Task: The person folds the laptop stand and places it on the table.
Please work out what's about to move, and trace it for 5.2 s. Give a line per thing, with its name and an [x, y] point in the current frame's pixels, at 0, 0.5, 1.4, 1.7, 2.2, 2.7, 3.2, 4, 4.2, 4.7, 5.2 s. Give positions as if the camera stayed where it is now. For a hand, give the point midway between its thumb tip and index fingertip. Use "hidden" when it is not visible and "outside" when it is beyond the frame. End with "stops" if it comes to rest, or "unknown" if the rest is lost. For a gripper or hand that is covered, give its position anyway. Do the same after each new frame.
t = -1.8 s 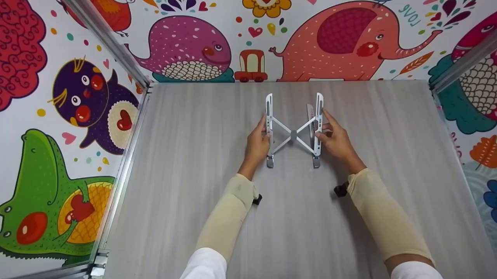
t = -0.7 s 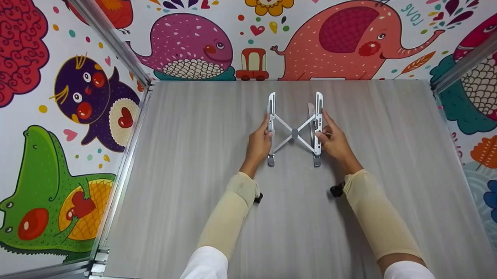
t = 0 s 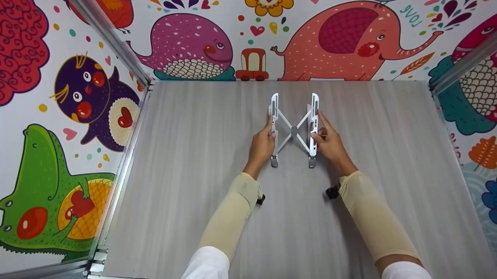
left hand: [272, 128] [278, 129] [286, 130] [287, 130] [289, 130] [290, 130] [290, 130] [295, 154] stops
right hand: [314, 127] [311, 128] [305, 130] [303, 130] [301, 129] [300, 129] [300, 129] [307, 108] [299, 100] stops

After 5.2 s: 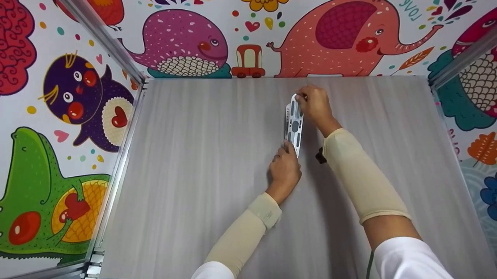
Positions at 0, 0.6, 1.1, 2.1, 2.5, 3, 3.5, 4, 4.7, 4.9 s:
left hand: [291, 155] [286, 156] [277, 150] [267, 137] [265, 138] [262, 141] [262, 139] [263, 134] [262, 126] [263, 125]
right hand: [296, 97] [303, 100] [313, 107] [320, 118] [324, 113] [311, 134] [311, 135] [312, 145] [308, 158] [307, 157]

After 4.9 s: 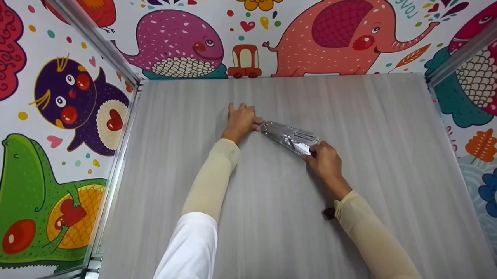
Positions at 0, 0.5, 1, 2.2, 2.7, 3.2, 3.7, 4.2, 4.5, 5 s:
left hand: [260, 126] [272, 130] [277, 132] [290, 125] [290, 126] [289, 128] [288, 127] [284, 125] [277, 136] [281, 146]
right hand: [306, 158] [312, 156] [312, 157] [305, 166] [296, 167] [286, 173] [287, 175] [288, 170] [293, 152] [291, 149]

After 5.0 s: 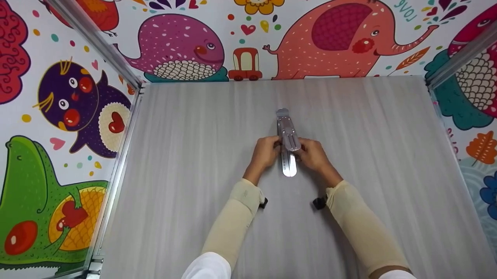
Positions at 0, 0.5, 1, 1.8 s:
silver folding laptop stand: [287, 133] [287, 129] [287, 139] [287, 145]
left hand: [281, 148] [280, 137] [282, 137] [287, 162]
right hand: [291, 151] [291, 140] [291, 136] [288, 166]

